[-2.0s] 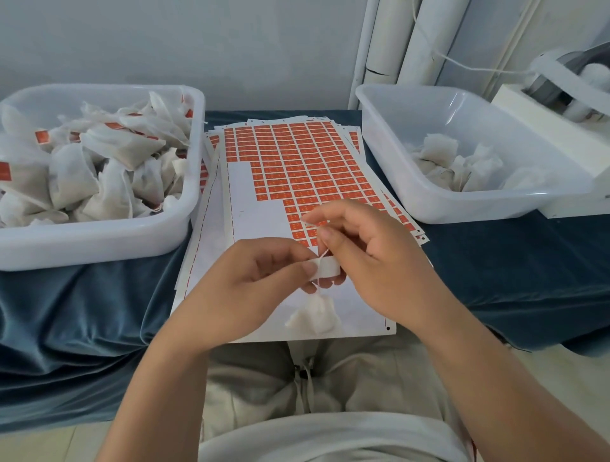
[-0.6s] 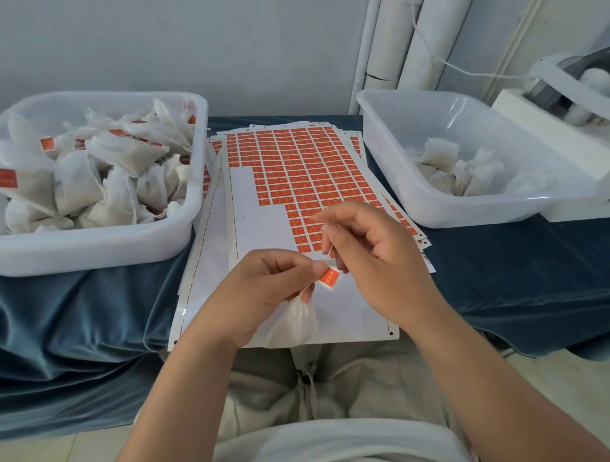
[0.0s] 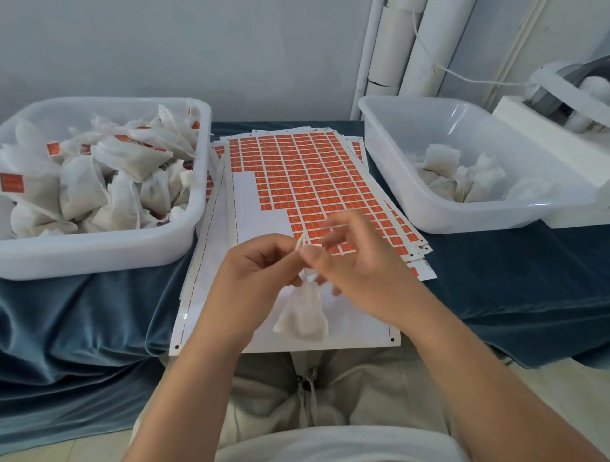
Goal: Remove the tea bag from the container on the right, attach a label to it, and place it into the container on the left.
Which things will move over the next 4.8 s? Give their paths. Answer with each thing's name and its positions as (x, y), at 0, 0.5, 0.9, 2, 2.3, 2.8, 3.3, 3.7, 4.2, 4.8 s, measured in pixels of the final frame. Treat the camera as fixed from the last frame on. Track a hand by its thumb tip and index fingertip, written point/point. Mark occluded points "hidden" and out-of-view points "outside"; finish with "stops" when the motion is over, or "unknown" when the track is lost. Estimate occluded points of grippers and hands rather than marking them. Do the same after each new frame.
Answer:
white tea bag: (303, 312) (306, 304) (268, 269) hidden hidden hidden hidden hidden hidden hidden
white tea bag: (484, 181) (484, 181) (484, 181) (484, 181) (474, 171) (461, 159) (332, 229) (314, 231) (310, 258) (316, 279)
small orange label: (303, 250) (310, 241) (268, 203) hidden hidden hidden hidden hidden hidden hidden
left hand: (308, 248)/(316, 257) (308, 239)/(320, 259) (254, 198)/(269, 206) (178, 106)/(190, 96) (297, 209)/(304, 223) (316, 243)/(322, 254) (336, 235)/(320, 197) (337, 229)/(335, 208) (309, 229)/(334, 241) (321, 242)/(332, 268)
right hand: (301, 244)/(311, 224) (318, 244)/(321, 275) (321, 232)/(300, 275) (372, 194)/(364, 200) (460, 171)/(452, 186) (469, 140)/(469, 162) (378, 198)/(349, 206) (331, 228)/(308, 232) (327, 241)/(321, 244) (362, 221)/(375, 229)

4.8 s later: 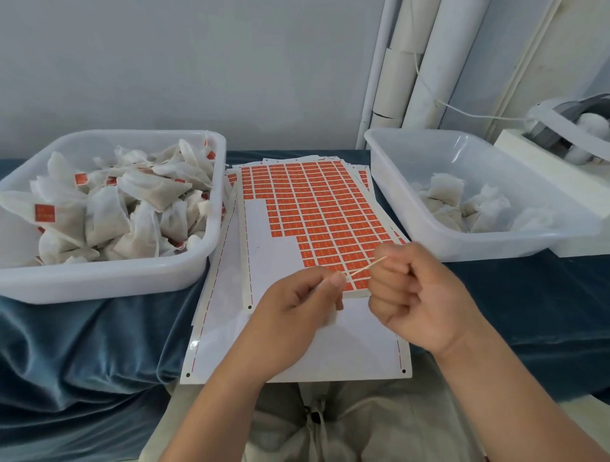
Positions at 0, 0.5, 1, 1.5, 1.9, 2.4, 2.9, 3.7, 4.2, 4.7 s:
white tea bag: (330, 310) (388, 299) hidden hidden hidden hidden hidden (379, 314) (364, 306) (324, 338)
small orange label: hidden hidden hidden hidden hidden hidden (341, 271) (356, 245) (307, 260) (327, 284)
left hand: (334, 273)/(344, 298) (314, 287)/(303, 268) (316, 295)/(294, 263) (308, 290)/(311, 287) (313, 264)/(271, 274) (307, 263)/(313, 263) (321, 282)/(318, 281) (338, 258)/(359, 276) (295, 254)/(306, 260) (317, 273)/(321, 283)
right hand: (374, 254)/(387, 261) (395, 218)/(390, 243) (322, 280)/(324, 280) (319, 289)/(315, 281) (334, 273)/(335, 261) (322, 277)/(323, 266) (333, 271)/(341, 282) (376, 238)/(364, 245) (358, 244)/(352, 220) (345, 264)/(333, 223)

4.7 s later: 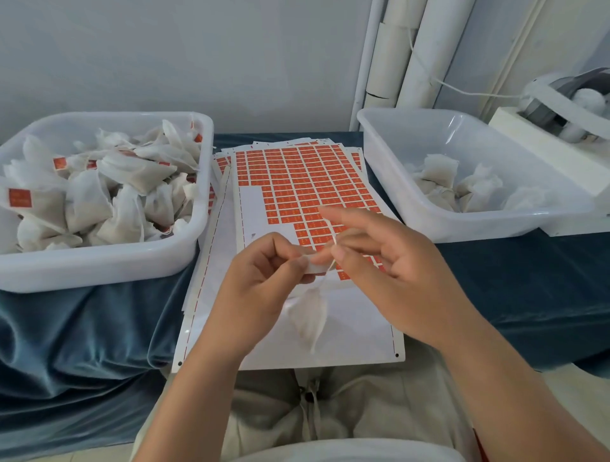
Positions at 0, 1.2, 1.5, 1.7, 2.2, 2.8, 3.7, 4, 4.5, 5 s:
white tea bag: (309, 317) (306, 315) (301, 320) (304, 325) (301, 341) (291, 333) (304, 315) (309, 317) (313, 313) (177, 142)
small orange label: (315, 266) (326, 270) (328, 275) (328, 279) (325, 285) (324, 282) (311, 255) (317, 256) (319, 254) hidden
left hand: (305, 254)/(310, 264) (311, 245)/(318, 253) (323, 259)/(315, 256) (327, 269)/(316, 265) (316, 265)/(341, 287) (324, 274)/(330, 279) (308, 249)/(317, 249) (308, 249)/(328, 249) (318, 252)/(324, 256) (157, 66)/(158, 79)
right hand: (333, 244)/(320, 202) (335, 235)/(329, 202) (336, 235)/(327, 205) (332, 236)/(325, 206) (327, 242)/(318, 212) (332, 236)/(321, 211) (313, 256)/(308, 256) (324, 247)/(316, 251) (328, 245)/(325, 260) (339, 241)/(310, 264)

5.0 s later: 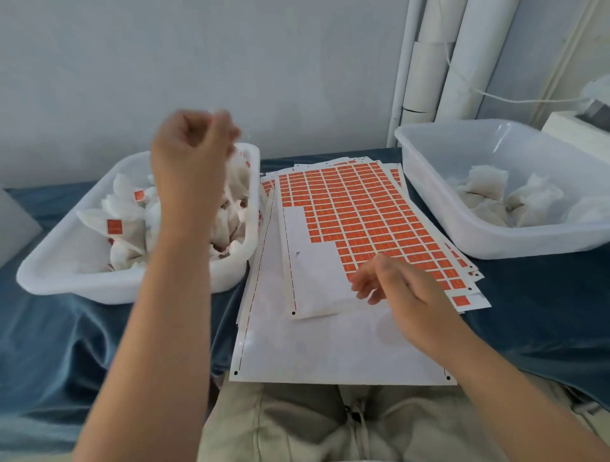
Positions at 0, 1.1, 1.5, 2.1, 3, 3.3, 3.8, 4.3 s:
white tea bag: hidden hidden hidden (486, 189) (528, 174) (451, 202) (374, 294) (345, 331)
left hand: (221, 116)/(221, 126) (375, 294)/(375, 306) (365, 289)/(372, 298) (378, 297)/(383, 308) (380, 298)/(383, 309) (385, 282)/(391, 265) (395, 280)/(396, 260) (384, 299)/(377, 333)
right hand: (382, 260)/(354, 282) (489, 216)/(473, 201) (485, 205)/(484, 210) (503, 179)/(496, 179) (530, 142)/(532, 146) (466, 165)/(463, 163) (368, 258)/(357, 257) (361, 284)/(350, 296)

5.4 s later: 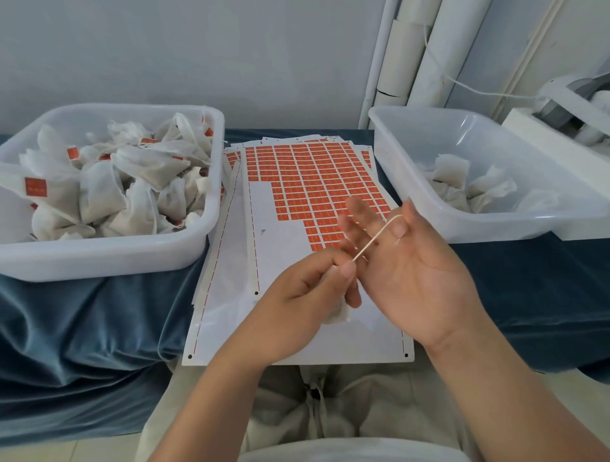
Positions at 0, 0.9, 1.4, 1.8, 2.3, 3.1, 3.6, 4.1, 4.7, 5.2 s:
white tea bag: (335, 307) (424, 285) (423, 282) (423, 283) (425, 283) hidden hidden hidden (405, 292) (363, 307)
sheet of orange labels: (314, 206) (314, 206) (321, 206) (328, 203) (339, 196) (336, 199) (334, 202) (331, 202) (324, 212) (324, 212)
small orange label: hidden hidden hidden hidden hidden hidden hidden (349, 255) (384, 218) (348, 239)
left hand: (348, 261)/(356, 293) (302, 265)/(291, 256) (324, 277)/(310, 246) (305, 258)/(306, 243) (297, 233)/(276, 227) (312, 263)/(326, 254) (326, 253)/(336, 247) (321, 250)/(337, 244) (347, 278)/(356, 308) (339, 243)/(350, 244)
right hand: (396, 201)/(383, 226) (337, 250)/(344, 267) (323, 274)/(330, 269) (317, 272)/(327, 244) (346, 256)/(341, 230) (334, 253)/(341, 273) (334, 262)/(354, 288) (350, 252)/(362, 280) (401, 212)/(386, 222) (361, 230)/(372, 266)

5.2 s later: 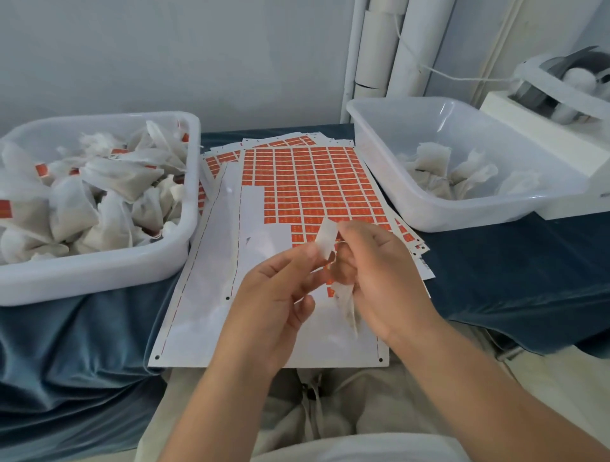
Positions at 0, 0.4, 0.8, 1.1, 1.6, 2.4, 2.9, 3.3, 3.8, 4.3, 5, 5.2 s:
white tea bag: (346, 305) (343, 302) (328, 301) (302, 325) (313, 334) (296, 336) (287, 339) (284, 337) (283, 339) (290, 314) (301, 307) (291, 298)
small orange label: (326, 237) (297, 228) (297, 257) (302, 276) (317, 293) (311, 269) (307, 266) (315, 276) (319, 284) (306, 260) (316, 254) (309, 247)
left hand: (315, 243)/(329, 242) (288, 235)/(298, 237) (295, 254)/(297, 261) (291, 272)/(318, 266) (291, 292)/(321, 292) (299, 266)/(319, 290) (302, 249)/(308, 292) (319, 256)/(304, 297) (317, 274)/(310, 298) (308, 252)/(317, 265) (306, 248)/(318, 258) (302, 242)/(308, 250)
right hand: (340, 227)/(352, 263) (339, 230)/(313, 215) (327, 243)/(315, 206) (319, 253)/(300, 221) (308, 264)/(293, 228) (318, 236)/(318, 216) (318, 239)/(318, 217) (314, 240)/(317, 220) (312, 241)/(315, 223) (295, 261)/(300, 279) (320, 252)/(323, 286) (315, 251)/(313, 281)

